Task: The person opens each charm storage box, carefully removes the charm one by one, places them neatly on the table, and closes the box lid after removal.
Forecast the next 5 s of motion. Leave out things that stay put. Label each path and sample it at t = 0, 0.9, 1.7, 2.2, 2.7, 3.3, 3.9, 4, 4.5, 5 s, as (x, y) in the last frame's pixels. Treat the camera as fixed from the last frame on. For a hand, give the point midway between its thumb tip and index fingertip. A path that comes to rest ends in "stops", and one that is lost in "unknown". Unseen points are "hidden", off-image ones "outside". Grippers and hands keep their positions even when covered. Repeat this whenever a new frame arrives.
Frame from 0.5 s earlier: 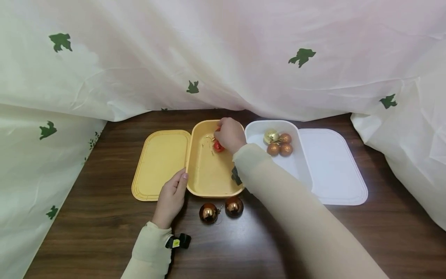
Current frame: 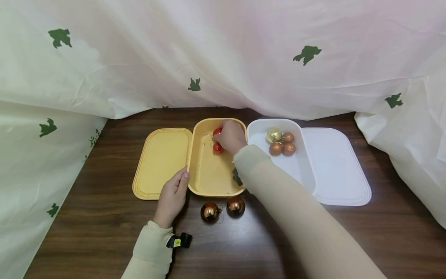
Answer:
large red bauble: (218, 133) (213, 130) (210, 127) (217, 130) (231, 137) (247, 158) (250, 184) (251, 188) (255, 205) (257, 215)
right hand: (219, 134) (214, 128) (211, 125) (220, 127) (233, 135) (250, 159) (254, 187) (255, 191) (259, 209) (262, 220)

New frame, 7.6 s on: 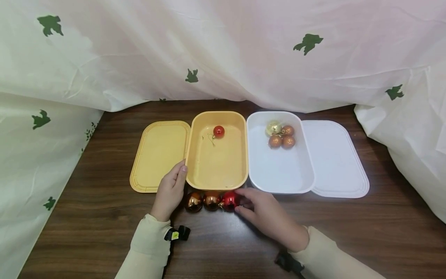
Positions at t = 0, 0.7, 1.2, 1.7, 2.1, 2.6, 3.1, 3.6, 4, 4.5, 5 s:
right hand: (238, 203) (239, 205) (240, 206) (241, 206) (240, 206) (239, 207) (238, 209) (236, 207) (234, 193) (225, 170) (216, 153)

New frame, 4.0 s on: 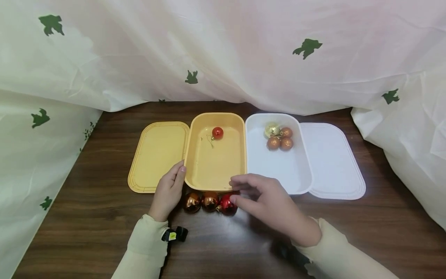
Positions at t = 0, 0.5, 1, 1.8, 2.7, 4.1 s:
right hand: (233, 194) (224, 171) (216, 154) (205, 127) (202, 111) (214, 131)

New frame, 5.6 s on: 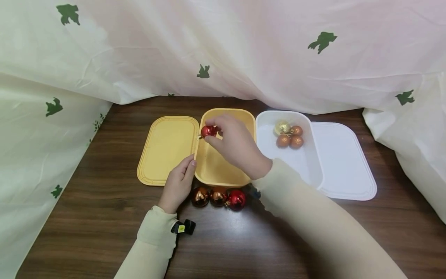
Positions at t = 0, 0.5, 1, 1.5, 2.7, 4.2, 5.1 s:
small red bauble: (208, 133) (214, 150) (228, 171) (244, 193) (255, 205) stops
right hand: (207, 133) (214, 151) (230, 175) (247, 197) (260, 208) (265, 208) (307, 175)

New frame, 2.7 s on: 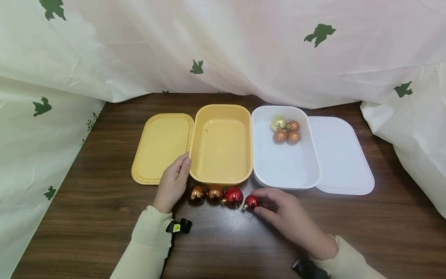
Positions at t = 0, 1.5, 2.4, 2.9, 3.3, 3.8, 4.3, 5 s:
right hand: (257, 206) (262, 206) (303, 171) (321, 156) (322, 156) (320, 160) (320, 160) (325, 158)

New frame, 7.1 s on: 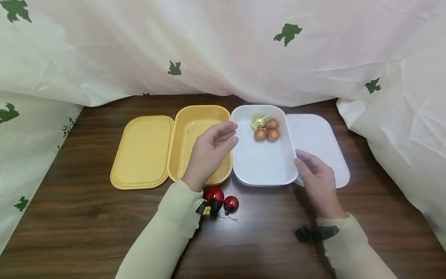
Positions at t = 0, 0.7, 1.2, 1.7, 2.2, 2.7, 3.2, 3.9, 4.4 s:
gold bauble: (259, 122) (259, 122) (259, 122) (259, 122) (261, 121) (261, 123) (261, 121) (267, 110) (283, 106)
left hand: (239, 130) (261, 110) (268, 98) (265, 102) (264, 112) (264, 121) (264, 117) (270, 106) (286, 102)

